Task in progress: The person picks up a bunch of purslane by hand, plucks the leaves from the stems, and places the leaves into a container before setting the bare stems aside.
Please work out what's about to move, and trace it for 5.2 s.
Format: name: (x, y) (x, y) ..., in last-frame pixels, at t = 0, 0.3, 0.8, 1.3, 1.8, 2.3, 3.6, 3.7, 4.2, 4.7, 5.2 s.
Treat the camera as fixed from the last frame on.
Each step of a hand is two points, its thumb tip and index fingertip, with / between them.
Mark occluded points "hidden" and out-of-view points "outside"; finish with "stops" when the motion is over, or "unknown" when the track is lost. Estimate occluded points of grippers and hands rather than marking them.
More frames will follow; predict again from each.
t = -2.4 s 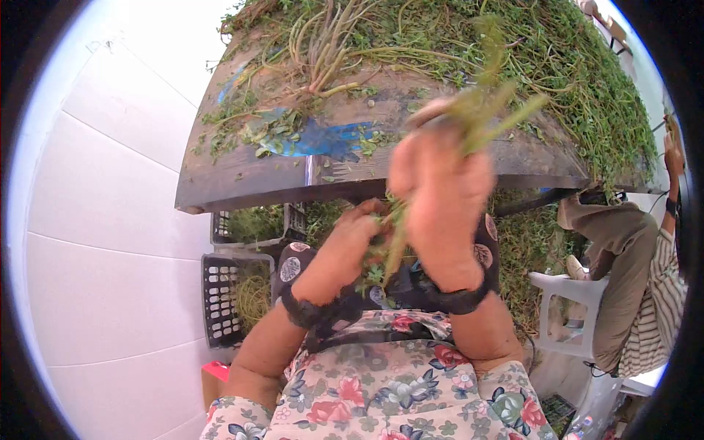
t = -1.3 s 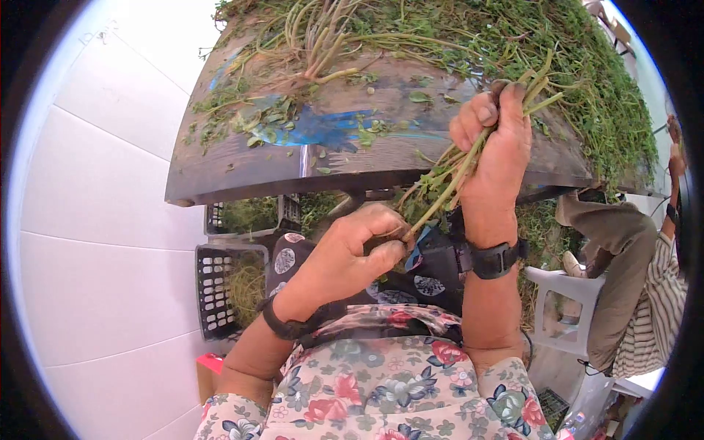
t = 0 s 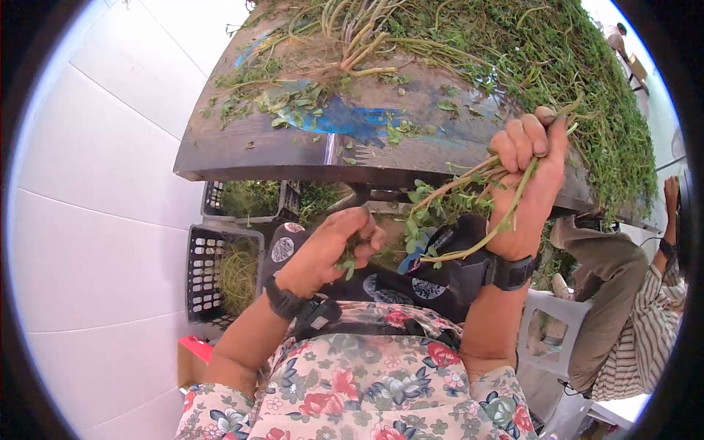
bunch of purslane stems: (500, 170) (479, 176) (467, 180) (468, 185) (514, 173) (495, 177) (476, 178) (474, 178) (463, 183) (472, 202) (486, 190)
handful of purslane leaves: (350, 255) (366, 261) (384, 213) (382, 247) (318, 254) (303, 240) hidden hidden hidden hidden hidden
left hand: (367, 217)/(366, 231) (389, 212)/(399, 212) (411, 223)/(408, 205) (384, 223)/(393, 227) (339, 218)/(336, 240) (307, 214)/(312, 227) (407, 241)/(414, 215) (407, 247)/(422, 212) (392, 213)/(420, 204) (391, 230)/(402, 215) (351, 233)/(362, 232)
right hand: (567, 119)/(547, 117) (540, 115)/(521, 115) (518, 109)/(493, 116) (521, 113)/(494, 124) (585, 118)/(570, 119) (552, 114)/(535, 115) (538, 125)/(524, 124) (537, 125)/(522, 124) (528, 121)/(509, 123) (542, 128)/(506, 133) (582, 123)/(564, 127)

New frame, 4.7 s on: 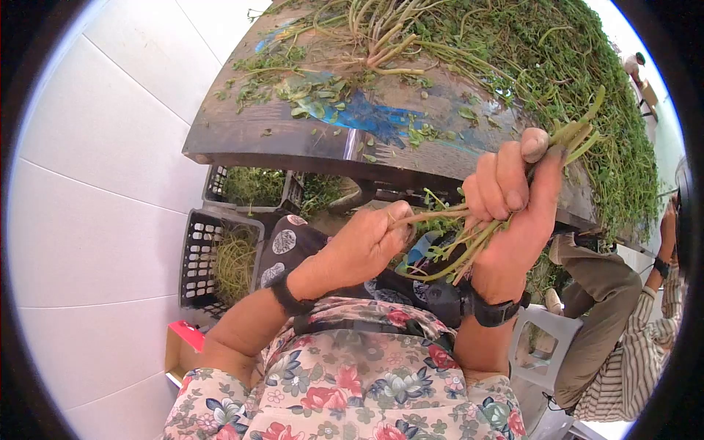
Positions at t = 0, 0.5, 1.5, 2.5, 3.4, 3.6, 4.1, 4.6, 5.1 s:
bunch of purslane stems: (489, 211) (505, 202) (517, 193) (495, 202) (486, 212) (525, 191) (517, 190) (516, 195) (530, 194)
handful of purslane leaves: hidden hidden hidden (418, 259) hidden hidden hidden hidden (317, 227)
left hand: (405, 232)/(416, 218) (362, 231)/(373, 230) (415, 261)/(419, 265) (445, 225)/(454, 244) (414, 220)/(414, 235) (388, 255)/(394, 268) (442, 240)/(448, 247) (419, 244)/(417, 244) (337, 198)/(344, 190)
right hand: (564, 149)/(533, 150) (600, 149)/(585, 151) (592, 152)/(584, 154) (556, 140)/(544, 142) (566, 158)/(532, 163) (599, 156)/(586, 159) (583, 148)/(569, 150) (578, 151)/(556, 149) (591, 155)/(574, 151)

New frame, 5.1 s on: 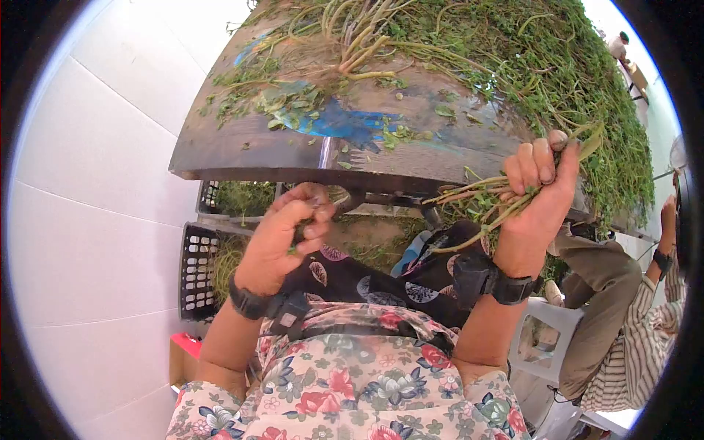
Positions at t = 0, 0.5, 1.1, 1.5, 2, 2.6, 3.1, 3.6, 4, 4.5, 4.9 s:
bunch of purslane stems: (512, 189) (471, 198) (502, 189) (488, 184) (476, 191) (488, 188) (484, 193) (488, 197) (490, 192) (479, 203) (489, 191)
handful of purslane leaves: (297, 236) (321, 244) (351, 252) (373, 258) (404, 246) (388, 257) (392, 243) (382, 249) (373, 254) (394, 258) (381, 253)
left hand: (315, 206)/(321, 199) (416, 226)/(421, 245) (401, 240)/(400, 249) (407, 226)/(414, 220) (437, 200)/(442, 205) (418, 236)/(431, 214) (411, 191)/(423, 201) (423, 230)/(422, 237) (397, 225)/(404, 234) (428, 205)/(429, 228) (402, 231)/(408, 240)
right hand: (575, 143)/(555, 140) (534, 128)/(501, 139) (573, 142)/(552, 141) (549, 143)/(539, 145) (533, 144)/(518, 146) (551, 144)/(541, 146) (545, 141)/(529, 144) (550, 145)/(536, 146) (554, 146)/(537, 147) (545, 161)/(505, 162) (550, 144)/(529, 143)

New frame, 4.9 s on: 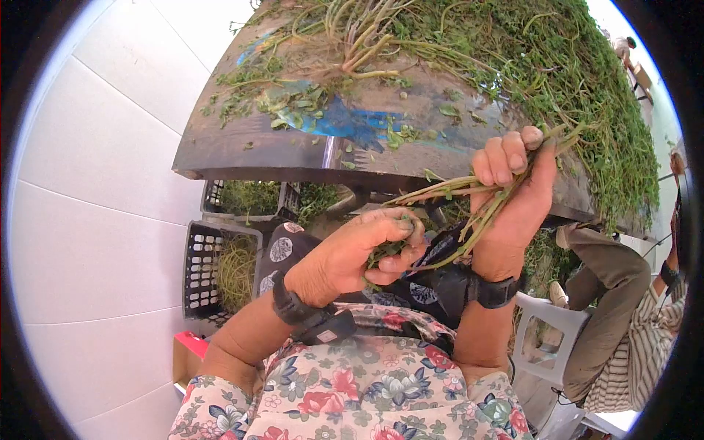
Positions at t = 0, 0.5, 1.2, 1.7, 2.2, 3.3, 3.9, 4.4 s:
bunch of purslane stems: (495, 191) (488, 174) (471, 179) (480, 203) (467, 203) (488, 189) (414, 211) (389, 230)
handful of purslane leaves: (385, 253) (403, 241) (405, 219) (353, 231) (400, 216) (236, 190) hidden hidden
left hand: (407, 231)/(413, 241) (430, 199)/(438, 217) (434, 213)/(429, 225) (378, 195)/(381, 195) (432, 216)/(432, 220) (251, 177)/(249, 162) (339, 254)/(350, 217) (373, 257)/(379, 263)
right hand: (556, 144)/(535, 142) (532, 141)/(508, 128) (509, 151)/(477, 153) (540, 171)/(511, 196) (517, 164)/(491, 193) (533, 133)/(521, 143) (398, 202)/(396, 195) (378, 232)/(369, 231)

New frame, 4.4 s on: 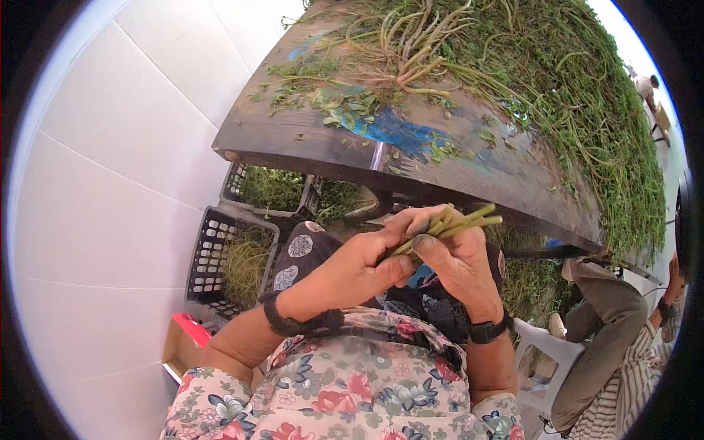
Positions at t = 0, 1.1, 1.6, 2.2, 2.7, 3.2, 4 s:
bunch of purslane stems: (429, 233) (338, 221) (206, 219) hidden hidden hidden hidden
branching purslane plant with root: (411, 60) (411, 60) (411, 60) (411, 60) (411, 60) (420, 85) (414, 78)
left hand: (412, 256)/(414, 263) (346, 234)/(358, 242) (210, 215)/(217, 217) (215, 140)/(230, 139) (393, 103)/(392, 82) (396, 123)/(392, 117) (383, 103)/(374, 110)
right hand: (420, 233)/(411, 232) (458, 213)/(449, 199) (526, 166)/(518, 164) (510, 168)/(506, 163) (522, 137)/(516, 129) (440, 55)/(461, 77) (601, 85)/(597, 81)

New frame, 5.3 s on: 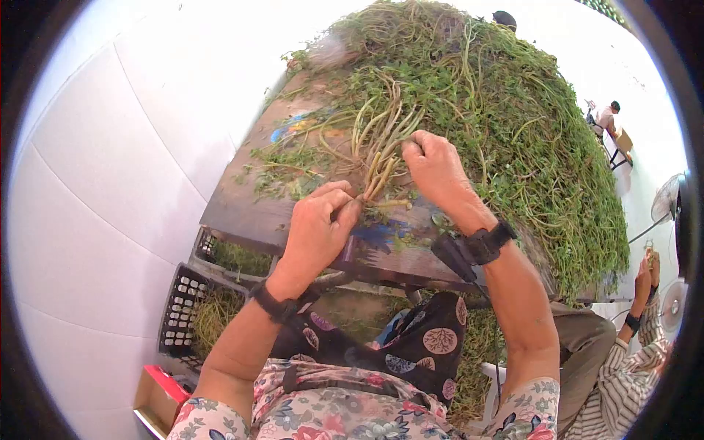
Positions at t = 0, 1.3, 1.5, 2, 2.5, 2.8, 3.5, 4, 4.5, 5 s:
branching purslane plant with root: (376, 170) (401, 147) (401, 147) (401, 147) (401, 147) (401, 147) (401, 147) (370, 163) (370, 160) (364, 142)
bunch of leafy purslane sprigs: hidden (474, 171) (476, 166) (494, 167) (419, 143) (549, 183) (435, 163) (427, 171) (419, 174) (460, 186)
left hand: (353, 206)/(348, 208) (429, 209)/(424, 209) (440, 208)/(439, 209) (444, 214)/(440, 220) (418, 201)/(420, 187) (395, 165)/(395, 179) (334, 159)/(335, 158) (343, 187)/(346, 173) (357, 195)/(356, 182) (357, 170)/(341, 158)
right hand: (411, 144)/(416, 151) (497, 155)/(473, 155) (478, 158)/(459, 158) (544, 139)/(525, 126) (400, 211)/(401, 161) (559, 161)/(547, 169) (428, 144)/(423, 145) (416, 139)/(411, 145) (434, 135)/(420, 143) (488, 148)/(481, 157)

